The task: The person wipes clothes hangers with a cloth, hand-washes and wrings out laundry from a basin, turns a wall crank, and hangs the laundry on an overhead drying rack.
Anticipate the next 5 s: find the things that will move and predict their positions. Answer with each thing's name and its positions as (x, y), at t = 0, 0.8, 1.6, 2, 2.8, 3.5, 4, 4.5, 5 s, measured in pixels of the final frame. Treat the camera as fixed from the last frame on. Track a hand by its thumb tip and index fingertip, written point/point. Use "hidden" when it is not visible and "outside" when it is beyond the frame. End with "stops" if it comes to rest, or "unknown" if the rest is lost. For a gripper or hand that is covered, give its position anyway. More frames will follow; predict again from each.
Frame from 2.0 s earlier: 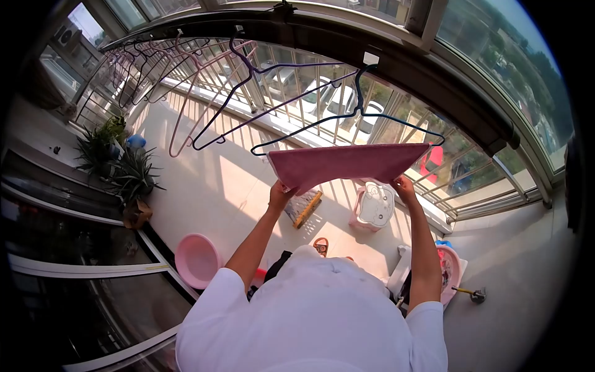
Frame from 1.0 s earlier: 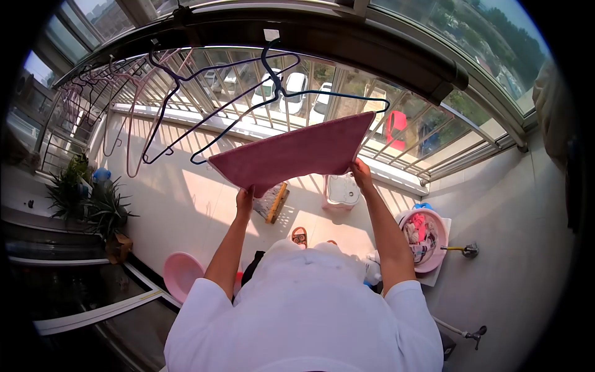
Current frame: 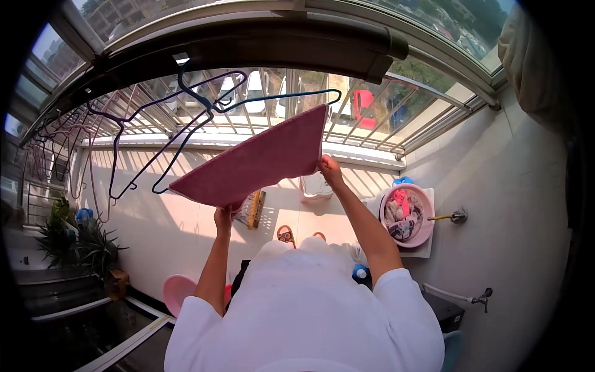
mauve towel with white trim: (260, 162) (249, 191) (276, 188) (202, 239) (87, 242) (55, 235) (39, 253) (33, 245) (33, 236)
left hand: (229, 203)/(228, 199) (273, 226)/(272, 227) (255, 246)/(255, 246) (182, 243)/(188, 241) (84, 242)/(83, 240) (53, 230)/(54, 229) (37, 257)/(39, 255) (33, 251)/(34, 250) (32, 241)/(36, 243)
right hand: (315, 159)/(314, 160) (278, 172)/(278, 155) (284, 205)/(282, 204) (201, 227)/(208, 234) (84, 241)/(83, 241) (117, 198)/(120, 200) (47, 214)/(48, 215) (26, 252)/(26, 251) (30, 261)/(30, 260)

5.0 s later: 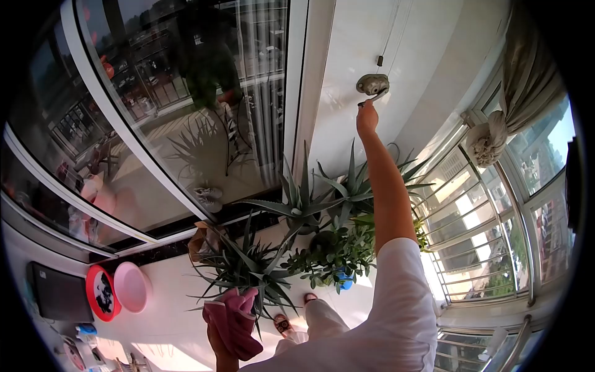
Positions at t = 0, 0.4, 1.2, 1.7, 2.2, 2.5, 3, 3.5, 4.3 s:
mauve towel with white trim: (233, 322) (285, 282) (300, 282) (303, 290) (311, 285) (314, 282) (312, 278) stops
metal crank handle: (374, 98) (365, 106) (387, 102) (364, 103) (397, 78) (390, 70) (387, 100) (362, 95) (383, 75)
left hand: (212, 312)/(229, 297) (267, 271)/(272, 260) (278, 278)/(275, 267) (281, 289)/(279, 281) (289, 283)/(286, 270) (293, 281)/(292, 267) (290, 274)/(289, 262) unknown
right hand: (360, 107)/(364, 106) (362, 113)/(368, 107) (385, 105)/(386, 112) (367, 95)/(369, 104) (400, 82)/(403, 90) (395, 71)/(398, 80) (383, 105)/(386, 111) (367, 96)/(370, 101) (386, 71)/(389, 81)

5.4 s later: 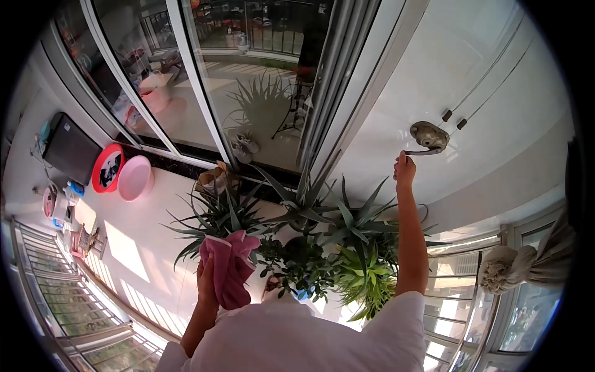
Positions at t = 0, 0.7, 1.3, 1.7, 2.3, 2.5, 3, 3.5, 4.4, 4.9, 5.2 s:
mauve towel with white trim: (229, 268) (153, 317) (117, 337) (117, 358) (110, 354) (106, 356) (116, 368) outside (112, 368) (114, 368) (110, 364)

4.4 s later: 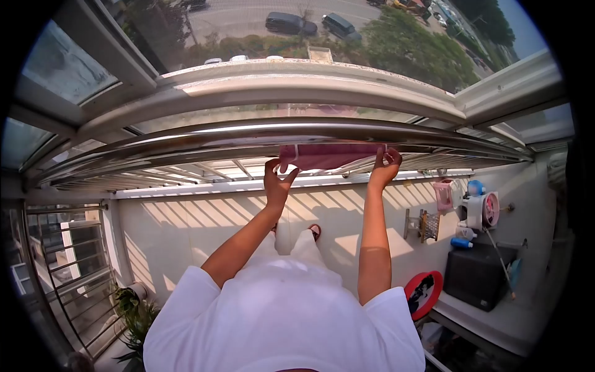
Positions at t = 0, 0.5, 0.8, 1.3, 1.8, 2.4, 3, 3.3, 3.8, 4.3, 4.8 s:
mauve towel with white trim: (332, 155) (329, 157) (338, 161) (351, 154) (350, 154) (359, 153) stops
left hand: (297, 169)/(280, 159) (297, 164)/(281, 159) (302, 143)/(302, 140) (321, 144)/(315, 141) (320, 146)/(317, 141) (371, 167)/(375, 146) (477, 248)/(479, 246) (486, 246)/(487, 245) (500, 243)/(501, 240) (502, 235)/(502, 233) (498, 211)/(498, 209)
right hand: (379, 149)/(389, 149) (386, 150)/(385, 152) (412, 134)/(411, 134) (420, 147)/(422, 141) (412, 156)/(411, 156) (424, 209)/(424, 208) (445, 296)/(443, 297) (457, 291)/(456, 292) (461, 297)/(460, 297) (499, 243)/(498, 244) (494, 215)/(496, 216)

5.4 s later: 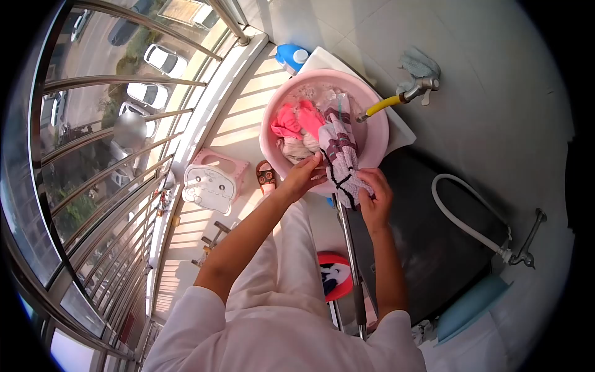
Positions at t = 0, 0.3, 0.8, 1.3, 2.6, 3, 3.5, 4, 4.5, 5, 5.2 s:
purple and white plaid cloth: (341, 160) (361, 166) (354, 138) (341, 109) stops
bright pink garment: (297, 120) (297, 120) (311, 125) (317, 143) (306, 111) (302, 102) (310, 112) (314, 109) (315, 117) (316, 113) (321, 125)
left hand: (317, 153)/(328, 157) (351, 163)/(355, 162) (295, 132)/(287, 119) (316, 176)/(323, 159) (316, 152)/(320, 136) (306, 100)/(311, 102) (325, 105)/(327, 107) (309, 101)/(299, 99) (305, 101)/(311, 100) (309, 123)/(302, 117) (319, 138)/(329, 140)
right hand: (364, 187)/(360, 173) (388, 204)/(387, 190) (354, 174)/(356, 162) (338, 127)/(322, 125) (324, 114)/(330, 99) (316, 128)/(316, 104) (335, 125)/(337, 117) (321, 114)/(325, 91) (313, 96)/(320, 97) (333, 108)/(337, 96) (348, 138)/(349, 129)

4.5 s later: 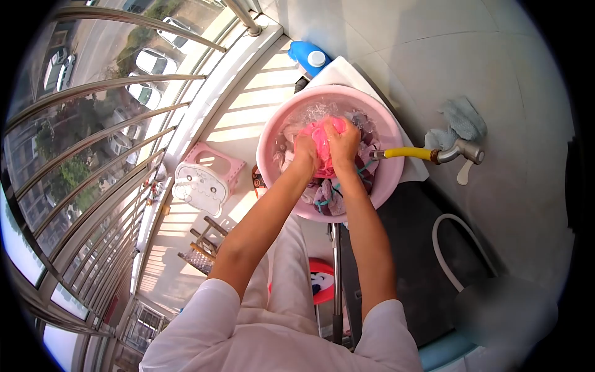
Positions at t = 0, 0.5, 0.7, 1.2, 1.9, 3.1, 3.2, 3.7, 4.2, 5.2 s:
bright pink garment: (323, 142) (325, 136) (327, 154) (330, 139) (323, 142) (320, 140) (319, 141) (348, 235) (337, 203) (333, 204)
left hand: (314, 122)/(321, 121) (315, 152)/(307, 141) (323, 173)/(334, 174) (352, 193)/(350, 168) (318, 125)/(324, 124) (301, 150)/(291, 135) (305, 168)/(300, 158) (321, 163)/(346, 159) (330, 193)/(346, 189) (325, 201)/(342, 197)
right hand: (324, 120)/(332, 120) (345, 133)/(352, 119) (357, 181)/(360, 168) (342, 158)/(357, 140) (331, 124)/(336, 130) (340, 148)/(344, 132) (339, 159)/(340, 142) (371, 293)/(390, 268) (344, 185)/(335, 168) (348, 186)/(342, 166)

